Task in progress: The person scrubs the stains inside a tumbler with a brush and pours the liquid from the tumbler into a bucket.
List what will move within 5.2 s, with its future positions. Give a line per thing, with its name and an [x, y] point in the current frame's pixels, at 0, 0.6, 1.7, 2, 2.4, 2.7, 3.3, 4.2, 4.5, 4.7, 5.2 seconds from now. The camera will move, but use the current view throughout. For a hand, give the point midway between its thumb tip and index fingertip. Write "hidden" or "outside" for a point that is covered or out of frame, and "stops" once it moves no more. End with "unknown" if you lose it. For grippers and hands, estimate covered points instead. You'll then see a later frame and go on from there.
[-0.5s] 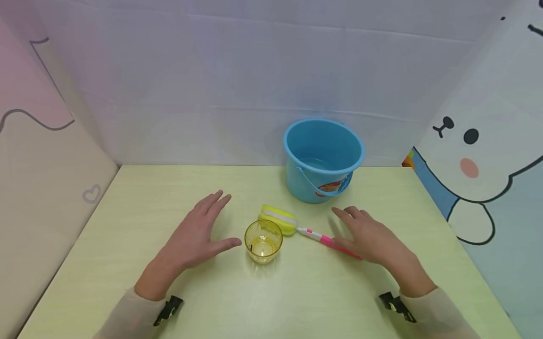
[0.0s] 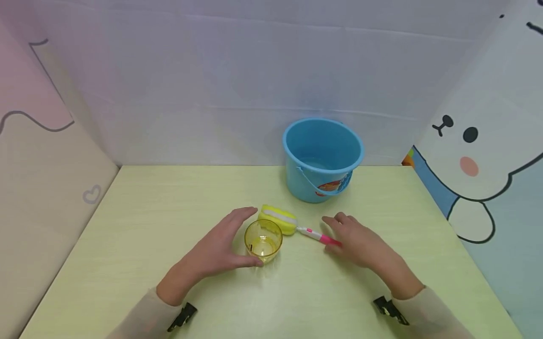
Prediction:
yellow sponge brush with pink handle: [309, 232] [308, 231] [314, 220] [322, 211] [325, 205] [318, 206] [301, 209] [283, 218] [279, 217] [279, 214] [283, 211]
right hand: [323, 236] [323, 240] [333, 229] [347, 218] [354, 203] [345, 200] [323, 200] [296, 203] [291, 202] [292, 199] [292, 193]

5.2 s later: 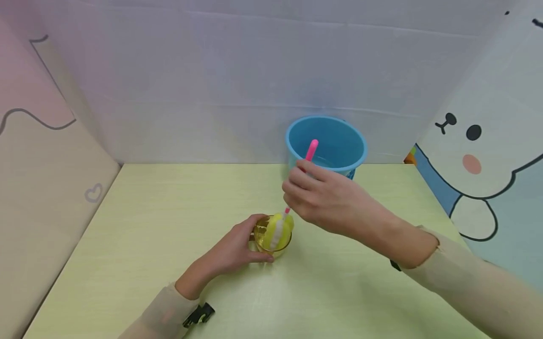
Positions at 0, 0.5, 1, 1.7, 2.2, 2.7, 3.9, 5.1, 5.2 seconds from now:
yellow sponge brush with pink handle: [288, 210] [284, 211] [278, 215] [280, 213] [285, 207] [283, 209] [281, 209] stops

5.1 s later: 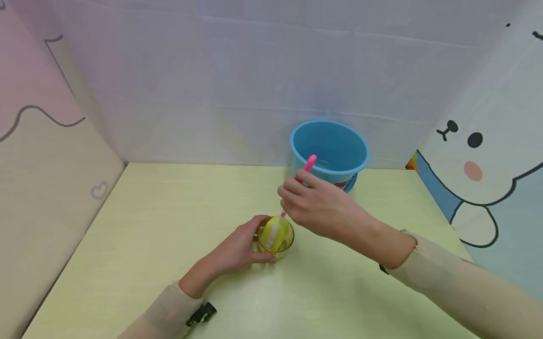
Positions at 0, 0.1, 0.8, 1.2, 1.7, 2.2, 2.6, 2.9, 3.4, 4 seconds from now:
yellow sponge brush with pink handle: [283, 214] [284, 214] [289, 206] [293, 203] [293, 206] [285, 213] [281, 214] [286, 205] [299, 199] [304, 204]
right hand: [298, 203] [298, 204] [302, 196] [305, 188] [305, 194] [299, 204] [296, 204] [300, 195] [312, 189] [317, 196]

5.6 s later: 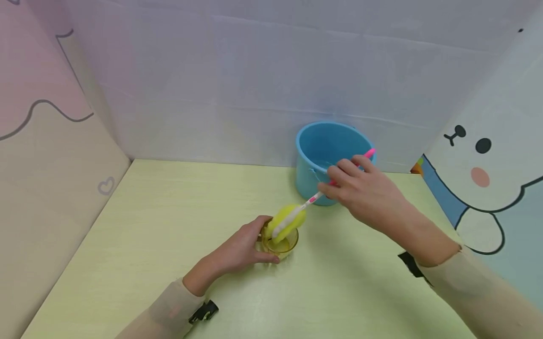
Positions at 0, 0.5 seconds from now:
yellow sponge brush with pink handle: [312, 200] [324, 201]
right hand: [330, 190] [343, 192]

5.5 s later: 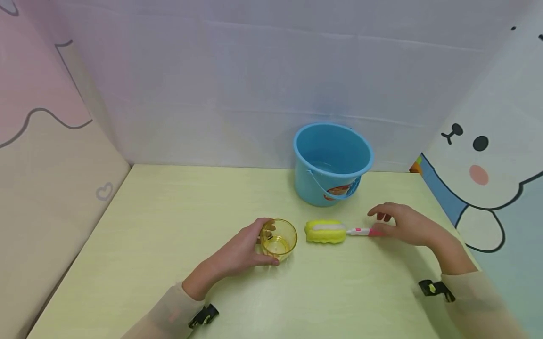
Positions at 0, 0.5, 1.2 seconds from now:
right hand: [368, 223] [373, 185] [375, 141]

